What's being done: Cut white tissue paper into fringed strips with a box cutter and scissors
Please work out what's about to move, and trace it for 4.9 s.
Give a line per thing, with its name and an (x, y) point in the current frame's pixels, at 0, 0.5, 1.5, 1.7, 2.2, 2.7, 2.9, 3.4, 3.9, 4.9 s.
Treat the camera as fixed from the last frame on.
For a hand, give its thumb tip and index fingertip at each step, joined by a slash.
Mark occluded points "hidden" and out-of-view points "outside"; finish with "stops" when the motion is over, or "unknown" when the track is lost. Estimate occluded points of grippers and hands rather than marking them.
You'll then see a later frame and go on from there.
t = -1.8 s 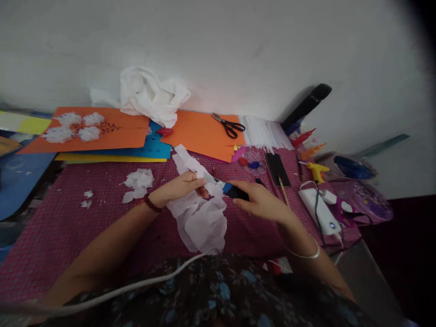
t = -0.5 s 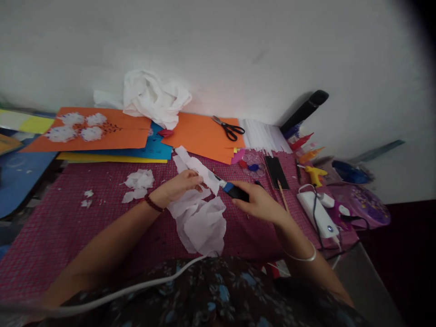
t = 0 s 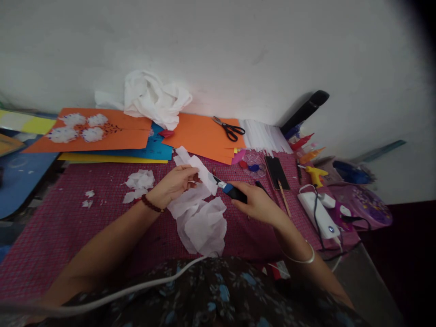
left hand: (202, 171)/(197, 173) (199, 170)/(194, 171) (204, 172)/(196, 170) (203, 171)/(195, 169) (207, 174)/(200, 172) (206, 179)/(202, 174) (204, 177)/(197, 174) (207, 170)/(201, 175) (210, 179)/(203, 182) (209, 183)/(203, 186)

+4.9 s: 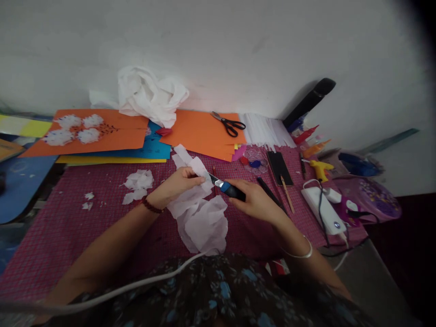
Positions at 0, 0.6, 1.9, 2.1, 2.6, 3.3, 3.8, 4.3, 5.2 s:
left hand: (208, 182)/(202, 185) (203, 171)/(199, 177) (205, 174)/(198, 177) (206, 173)/(199, 178) (205, 177)/(200, 180) (208, 177)/(200, 183) (209, 177)/(207, 176) (209, 177)/(202, 185) (207, 182)/(204, 182)

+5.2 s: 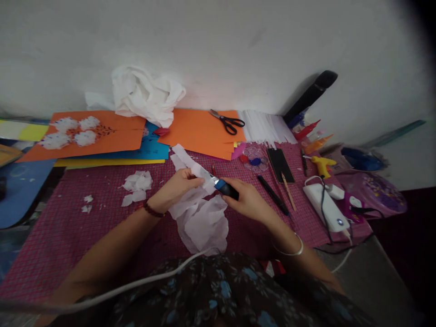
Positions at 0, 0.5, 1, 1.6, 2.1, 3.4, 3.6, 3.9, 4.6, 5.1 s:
blue and black box cutter: (225, 187) (221, 191) (219, 191) (222, 190) (225, 192) (226, 187) (225, 187) (223, 189) (234, 181) (241, 177)
white tissue strip: (205, 178) (202, 181) (201, 182) (205, 183) (203, 188) (206, 184) (208, 184) (207, 185) (205, 186) (187, 163)
left hand: (205, 182)/(203, 183) (200, 186)/(197, 186) (201, 190)/(198, 191) (207, 182)/(200, 193) (206, 188)/(196, 201) (203, 174)/(196, 182) (205, 176)/(198, 184) (206, 178)/(198, 186) (201, 178)/(195, 182) (180, 147)/(175, 147)
right hand: (224, 196)/(217, 180) (222, 199)/(213, 183) (218, 199)/(210, 183) (220, 197)/(213, 181) (225, 201)/(216, 187) (225, 196)/(217, 181) (224, 196)/(218, 181) (222, 197)/(215, 182) (231, 190)/(227, 177) (235, 180)/(233, 170)

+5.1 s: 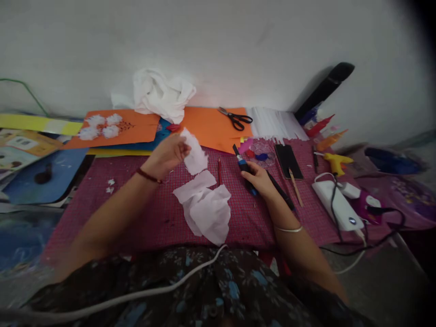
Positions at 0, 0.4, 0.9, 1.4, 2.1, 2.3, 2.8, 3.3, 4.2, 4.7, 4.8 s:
blue and black box cutter: (245, 169) (244, 169) (246, 170) (240, 172) (223, 166) stops
white tissue strip: (194, 153) (194, 130) (183, 116) hidden hidden hidden hidden hidden hidden hidden hidden
long white tissue strip: (194, 186) (194, 186) (194, 186) (205, 182) (198, 177) (203, 173) (202, 176) (201, 179) (199, 180) (197, 174) (197, 174)
left hand: (189, 139)/(183, 138) (193, 124)/(189, 119) (190, 133)/(189, 124) (206, 187)/(203, 186) (189, 172)/(189, 177) (191, 181)/(190, 178) (190, 179)/(189, 174) (181, 177)/(180, 177) (175, 180)/(176, 188) (180, 172)/(175, 167) (179, 170)/(176, 163)
right hand: (240, 173)/(239, 163) (239, 173)/(237, 163) (240, 172)/(238, 162) (236, 177)/(235, 167) (204, 176)/(208, 174) (212, 170)/(214, 169) (213, 174)/(217, 175) (219, 175)/(220, 176) (221, 176)/(224, 180) (222, 180)/(221, 184) (221, 179)/(222, 184)

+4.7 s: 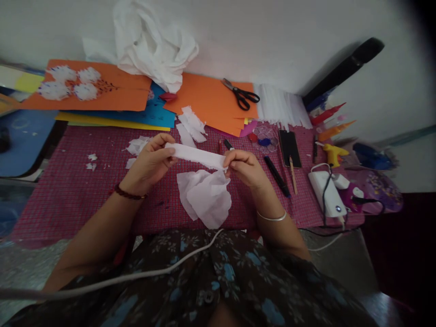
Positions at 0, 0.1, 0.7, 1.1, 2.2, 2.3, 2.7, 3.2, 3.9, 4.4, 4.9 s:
blue and black box cutter: (230, 148) (230, 148) (230, 148) (230, 148) (230, 148) (230, 148) (230, 148) (230, 148) (241, 155) (226, 160) (215, 166)
long white tissue strip: (198, 155) (198, 155) (205, 155) (201, 157) (207, 170) (208, 165) (209, 148) (199, 157) (181, 147) (193, 157) (170, 147)
left hand: (177, 151)/(172, 145) (176, 149)/(173, 140) (182, 154)/(183, 149) (178, 155)/(170, 153) (201, 163)/(192, 173) (199, 160)/(188, 170) (183, 147)/(182, 161) (198, 164)/(198, 159) (181, 149)/(176, 142) (188, 153)/(188, 153) (172, 143)/(171, 139)
right hand: (226, 163)/(224, 168) (226, 163)/(225, 168) (226, 158)/(223, 145) (222, 160)/(222, 163) (226, 163)/(230, 169) (228, 156)/(231, 162) (229, 149)/(232, 153) (215, 168)/(214, 170) (236, 160)/(236, 153) (225, 169)/(223, 158) (216, 175)/(210, 163)

